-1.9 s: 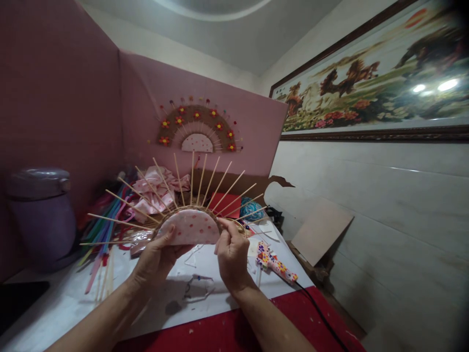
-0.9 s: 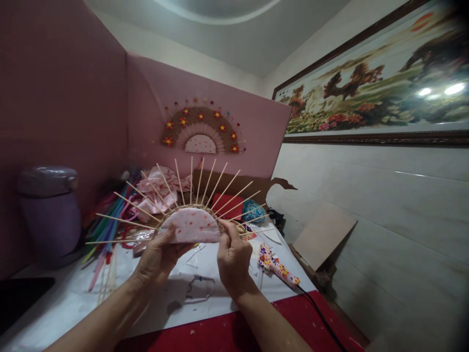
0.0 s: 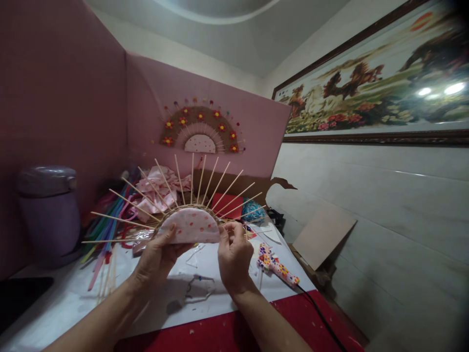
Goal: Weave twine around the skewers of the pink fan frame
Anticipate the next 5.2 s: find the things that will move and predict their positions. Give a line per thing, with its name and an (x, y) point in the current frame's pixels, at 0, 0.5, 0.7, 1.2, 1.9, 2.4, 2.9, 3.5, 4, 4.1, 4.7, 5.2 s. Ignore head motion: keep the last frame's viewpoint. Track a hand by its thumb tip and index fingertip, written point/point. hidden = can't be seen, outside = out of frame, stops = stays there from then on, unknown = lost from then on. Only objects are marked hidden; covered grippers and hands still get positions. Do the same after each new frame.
pink fan frame with skewers: (189, 224) (191, 226) (191, 225) (192, 226) (194, 222) (250, 213) (236, 220) (210, 230) (205, 234) stops
left hand: (179, 225)/(183, 220) (181, 228)/(185, 219) (183, 228)/(185, 218) (183, 230)/(187, 220) (185, 228)/(185, 210) (208, 251)/(209, 238) (204, 243)/(205, 238) (194, 234)/(201, 226) (197, 238)/(196, 220) (199, 239)/(199, 221) (204, 243)/(205, 224) (206, 243)/(202, 224)
right hand: (224, 227)/(224, 228) (227, 228)/(226, 222) (228, 230)/(222, 220) (229, 229)/(224, 218) (210, 243)/(213, 216) (235, 219)/(233, 216) (225, 225)/(227, 222) (198, 241)/(188, 257) (205, 245)/(202, 225) (203, 245)/(201, 222) (201, 247)/(200, 223) (209, 241)/(208, 221)

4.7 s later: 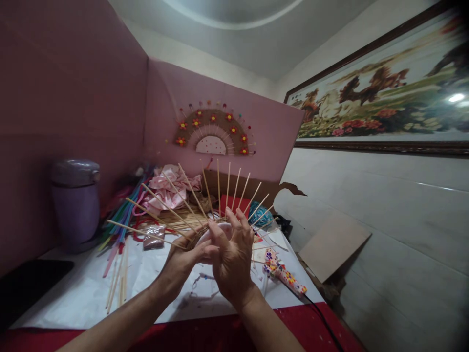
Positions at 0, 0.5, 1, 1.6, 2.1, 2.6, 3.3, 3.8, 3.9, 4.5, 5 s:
right hand: (210, 244)/(210, 221) (218, 240)/(217, 220) (217, 239)/(219, 218) (215, 240)/(215, 223) (212, 246)/(211, 226) stops

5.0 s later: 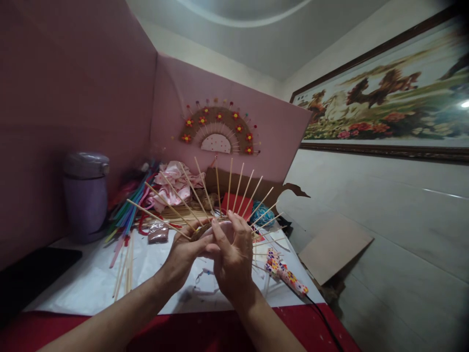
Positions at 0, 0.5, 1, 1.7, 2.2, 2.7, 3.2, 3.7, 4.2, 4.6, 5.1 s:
pink fan frame with skewers: (219, 231) (222, 225) (221, 221) (224, 223) (227, 226) (232, 223) (225, 224) (228, 224) (223, 221) (218, 213) (223, 215)
left hand: (216, 236)/(215, 220) (209, 224)/(211, 215) (206, 221)/(206, 213) (210, 224)/(212, 218) (210, 224)/(216, 213) (213, 235)/(216, 232) (207, 226)/(210, 229) (207, 229)/(210, 229) (204, 225)/(206, 224) (199, 219)/(200, 218) (202, 223)/(204, 221)
right hand: (211, 245)/(213, 220) (208, 259)/(208, 252) (201, 257)/(204, 267) (198, 251)/(201, 261) (225, 234)/(217, 230) (231, 226)/(229, 227) (229, 228)/(224, 227) (232, 227)/(228, 225) (230, 228)/(223, 225) (236, 225)/(231, 223) (234, 224)/(235, 219)

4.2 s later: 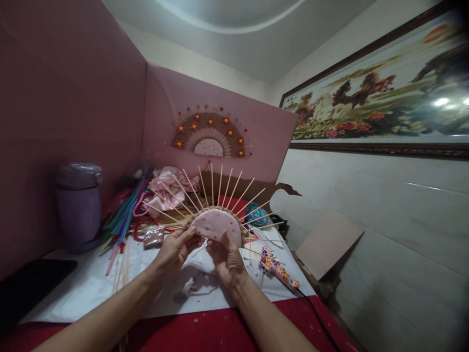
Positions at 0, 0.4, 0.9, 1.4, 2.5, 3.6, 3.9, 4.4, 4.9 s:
pink fan frame with skewers: (216, 224) (211, 216) (216, 218) (207, 217) (205, 214) (196, 204) (193, 202) (195, 205) (207, 222)
left hand: (198, 228)/(200, 227) (193, 223)/(194, 222) (196, 227)/(198, 225) (198, 225)/(198, 219) (197, 223)/(195, 218) (187, 212)/(183, 209) (185, 212)/(180, 212) (187, 213)/(184, 207) (199, 229)/(199, 228)
right hand: (224, 230)/(217, 227) (228, 227)/(224, 225) (227, 226)/(228, 221) (239, 223)/(237, 219) (238, 222)/(240, 220) (262, 216)/(262, 218) (282, 219)/(275, 223) (262, 218)/(259, 222) (220, 232)/(217, 232)

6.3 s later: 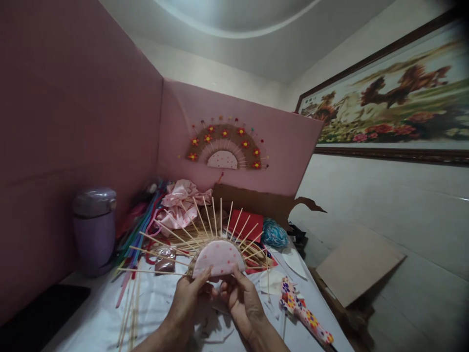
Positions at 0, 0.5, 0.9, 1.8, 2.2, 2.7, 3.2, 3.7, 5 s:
pink fan frame with skewers: (218, 256) (205, 234) (177, 217) (196, 231) (200, 241) (204, 243) stops
ball of jute twine: hidden hidden (218, 218) (270, 234) (272, 258) (254, 271) (254, 279) (248, 282) (252, 277)
left hand: (211, 266)/(217, 273) (200, 252)/(202, 252) (179, 237)/(170, 227) (193, 244)/(195, 252) (198, 253)/(197, 252) (212, 262)/(216, 265) (218, 265)/(220, 272) (212, 258)/(211, 262) (221, 266)/(226, 269)
right hand: (235, 265)/(229, 267) (233, 264)/(228, 267) (217, 227)/(221, 218) (277, 233)/(270, 231) (280, 255)/(266, 251) (265, 267)/(250, 259) (264, 277)/(249, 266) (254, 285)/(245, 267) (245, 281)/(243, 282)

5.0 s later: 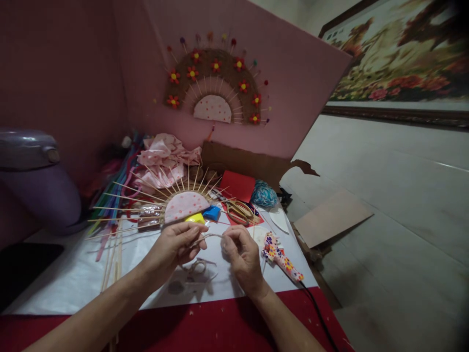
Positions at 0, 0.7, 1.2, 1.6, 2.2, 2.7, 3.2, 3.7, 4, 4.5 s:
left hand: (202, 227)/(208, 229) (209, 245)/(213, 231) (213, 246)/(214, 234) (206, 246)/(215, 227) (214, 244)/(213, 259) (214, 244)/(217, 247) (215, 246)/(220, 248) (211, 239)/(214, 241) (208, 232)/(214, 229) (208, 236)/(211, 240)
right hand: (228, 239)/(225, 241) (236, 233)/(234, 232) (220, 250)/(216, 244) (224, 247)/(219, 245) (221, 251)/(216, 249) (231, 242)/(226, 237) (220, 248)/(215, 247) (253, 226)/(250, 231) (225, 249)/(223, 257) (220, 253)/(216, 250)

